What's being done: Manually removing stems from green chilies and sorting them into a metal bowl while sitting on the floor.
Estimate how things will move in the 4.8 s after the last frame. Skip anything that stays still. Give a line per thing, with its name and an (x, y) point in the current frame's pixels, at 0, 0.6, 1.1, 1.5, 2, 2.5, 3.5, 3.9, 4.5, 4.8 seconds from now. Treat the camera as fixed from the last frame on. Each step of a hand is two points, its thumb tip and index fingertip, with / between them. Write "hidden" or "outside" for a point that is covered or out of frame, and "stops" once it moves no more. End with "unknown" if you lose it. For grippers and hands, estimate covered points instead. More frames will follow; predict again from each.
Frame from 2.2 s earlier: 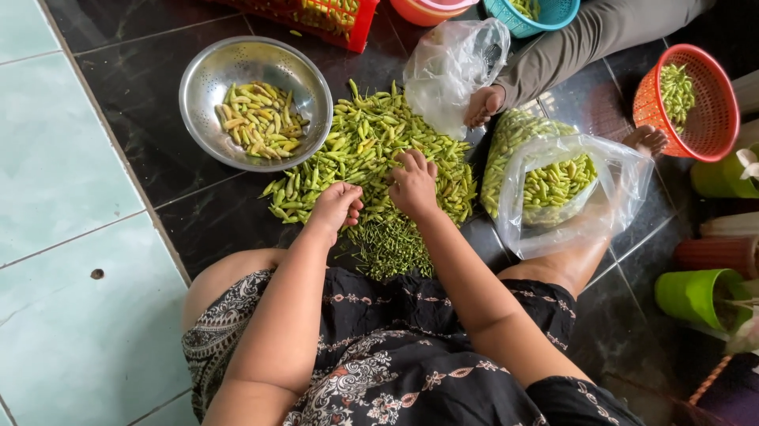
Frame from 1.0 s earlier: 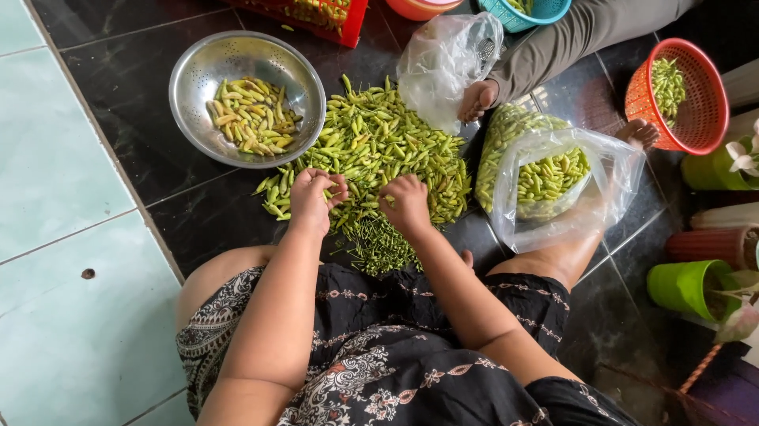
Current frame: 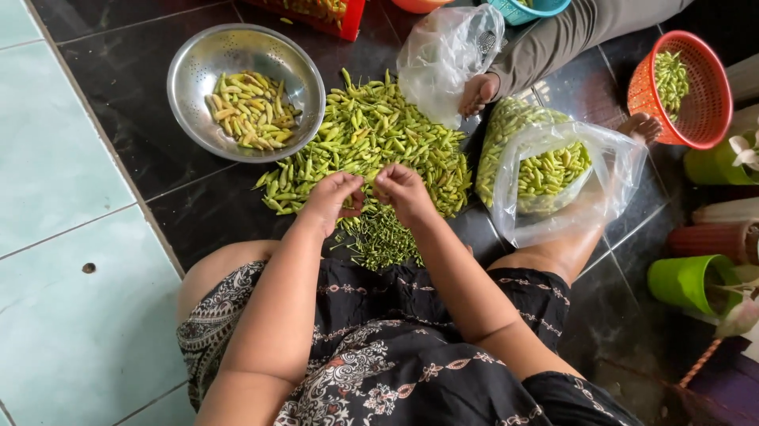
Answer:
handful of green chilies: (340, 198) (348, 201) (351, 206) (345, 202) (339, 197) (350, 203) (352, 195) (346, 196) (339, 186) (325, 169)
green chili: (372, 178) (367, 184) (367, 190) (362, 189) hidden hidden hidden hidden hidden hidden
green chili: hidden hidden hidden hidden hidden (381, 180) (369, 195) (367, 187) hidden hidden
left hand: (362, 178)/(358, 185) (360, 178)/(354, 188) (370, 186)/(363, 194) (365, 187)/(360, 192) (347, 181)/(352, 168) (362, 186)/(364, 181) (373, 198)/(369, 196) (365, 183)/(360, 178) (346, 170)/(347, 160) (340, 166)/(341, 165)
right hand: (377, 178)/(381, 179) (374, 190)/(377, 181) (377, 187)/(380, 191) (399, 190)/(400, 193) (374, 191)/(376, 189) (380, 184)/(385, 177) (383, 180)/(385, 194) (383, 219)/(387, 213) (344, 209)/(345, 208) (360, 188)/(358, 181)

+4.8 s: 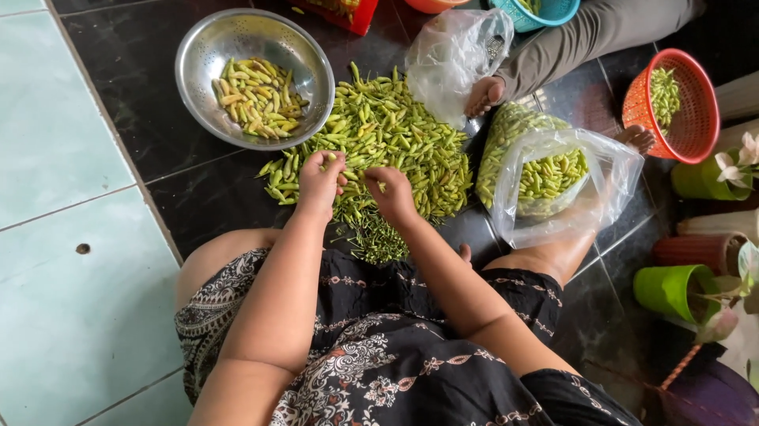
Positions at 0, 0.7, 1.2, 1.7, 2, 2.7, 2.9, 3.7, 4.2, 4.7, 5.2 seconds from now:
handful of green chilies: (330, 161) (354, 175) (355, 174) (345, 175) (347, 171) (349, 178) (351, 180) (356, 181) (345, 178) (341, 183) (343, 184)
left hand: (345, 159)/(346, 158) (372, 181)/(367, 177) (372, 181)/(369, 178) (362, 170)/(360, 170) (354, 165)/(356, 154) (371, 180)/(363, 181) (373, 185)/(367, 184) (376, 190)/(372, 186) (357, 168)/(354, 167) (346, 169)/(342, 164) (352, 168)/(346, 167)
right hand: (363, 182)/(361, 175) (379, 182)/(381, 180) (386, 175)/(388, 183) (402, 200)/(405, 203) (368, 201)/(373, 196) (384, 193)/(389, 191) (381, 192)/(386, 190) (389, 185)/(394, 190) (408, 208)/(410, 206) (375, 178)/(379, 176) (374, 175)/(377, 172)

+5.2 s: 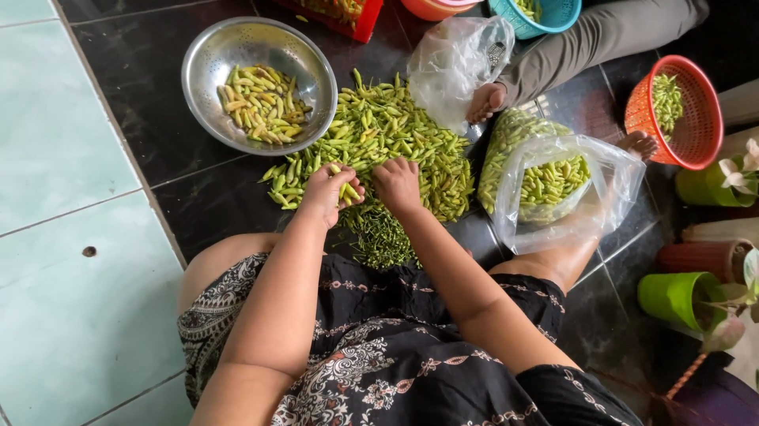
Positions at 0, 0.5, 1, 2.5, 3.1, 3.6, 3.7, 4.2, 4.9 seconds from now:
handful of green chilies: (344, 186) (358, 199) (357, 204) (370, 229) (356, 214) (357, 214) (357, 214) (362, 222) (353, 207)
left hand: (353, 170)/(348, 169) (378, 193)/(370, 191) (374, 197)/(368, 197) (387, 237)/(378, 232) (372, 206)/(368, 200) (370, 207)/(374, 201) (371, 209)/(374, 202) (385, 223)/(379, 216) (365, 197)/(366, 192)
right hand: (375, 177)/(378, 173) (386, 182)/(391, 185) (396, 198)/(398, 198) (388, 225)/(389, 228) (410, 198)/(411, 200) (405, 189)/(409, 192) (407, 187)/(410, 190) (390, 214)/(393, 216) (388, 212)/(390, 210)

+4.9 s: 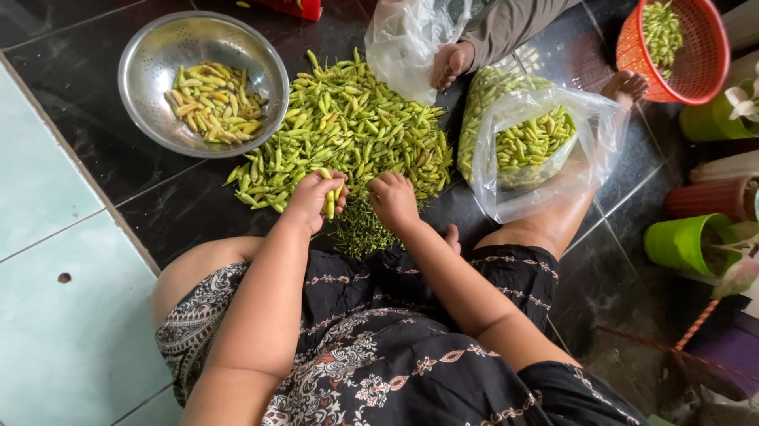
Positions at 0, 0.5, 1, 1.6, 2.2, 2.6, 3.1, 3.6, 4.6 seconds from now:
handful of green chilies: (331, 194) (330, 197) (338, 208) (339, 205) (336, 200) (336, 202) (338, 203) (342, 216) (348, 208)
green chili: hidden hidden hidden hidden hidden hidden (393, 189) (366, 203) (363, 196)
left hand: (342, 182)/(343, 176) (343, 182)/(343, 175) (361, 203)/(355, 200) (354, 204)/(352, 203) (351, 192)/(347, 188) (350, 188)/(350, 182) (355, 195)/(355, 188) (366, 213)/(362, 207) (361, 206)/(362, 197)
right hand: (370, 194)/(372, 191) (365, 182)/(368, 181) (366, 205)/(368, 204) (365, 200)/(370, 205) (399, 168)/(397, 171) (398, 179)/(400, 173) (395, 187)/(400, 180) (373, 195)/(373, 196) (384, 180)/(382, 176)

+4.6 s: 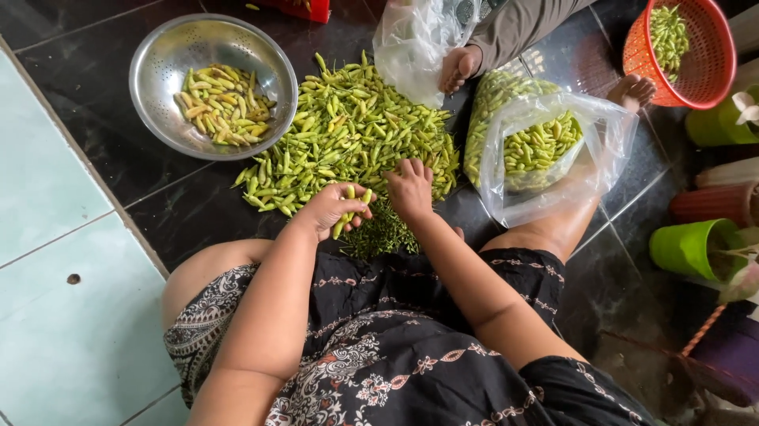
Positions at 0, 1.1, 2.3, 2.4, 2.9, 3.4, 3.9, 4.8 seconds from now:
handful of green chilies: (351, 208) (349, 205) (382, 205) (426, 184) hidden hidden hidden hidden
left hand: (365, 206)/(366, 198) (365, 203)/(359, 197) (402, 199)/(395, 195) (444, 183)/(435, 175) (546, 115)/(522, 115) (318, 197)/(316, 195) (325, 187)/(321, 185) (343, 162)/(344, 164)
right hand: (388, 180)/(386, 176) (377, 201)/(379, 197) (393, 251)/(395, 237) (392, 251)/(398, 239) (399, 244)/(401, 228) (445, 215)/(446, 209) (491, 192)/(495, 184) (384, 176)/(387, 181)

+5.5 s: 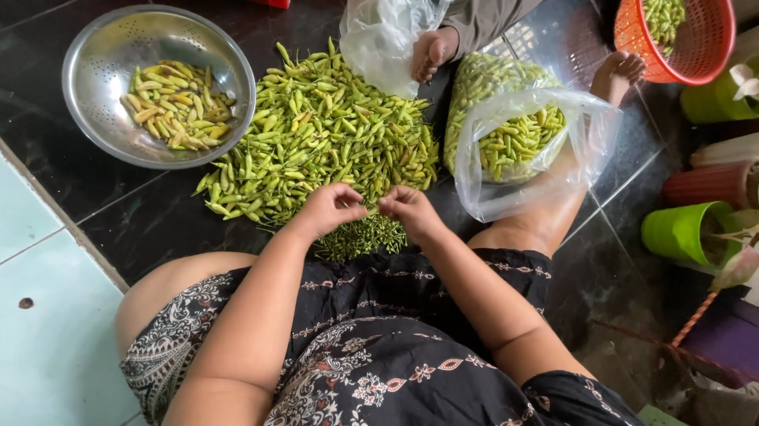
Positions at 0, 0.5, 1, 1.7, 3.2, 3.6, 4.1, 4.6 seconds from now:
green chili: (370, 211) (364, 209) (362, 207) (347, 195) (341, 214) (341, 205) (341, 193) (342, 204)
green chili: hidden hidden hidden hidden hidden (433, 160) (372, 184) (358, 200)
left hand: (369, 212)/(360, 201) (365, 217)/(364, 225) (367, 206)/(366, 219) (353, 204)/(361, 194) (352, 203)/(352, 208) (355, 204)/(350, 209) (364, 201)/(361, 190) (365, 213)/(363, 206)
right hand: (376, 200)/(383, 203) (365, 206)/(372, 210) (371, 194)/(376, 201) (374, 176)/(376, 177) (399, 190)/(397, 182) (433, 165)/(434, 156) (379, 184)/(384, 184) (360, 199)/(363, 199)

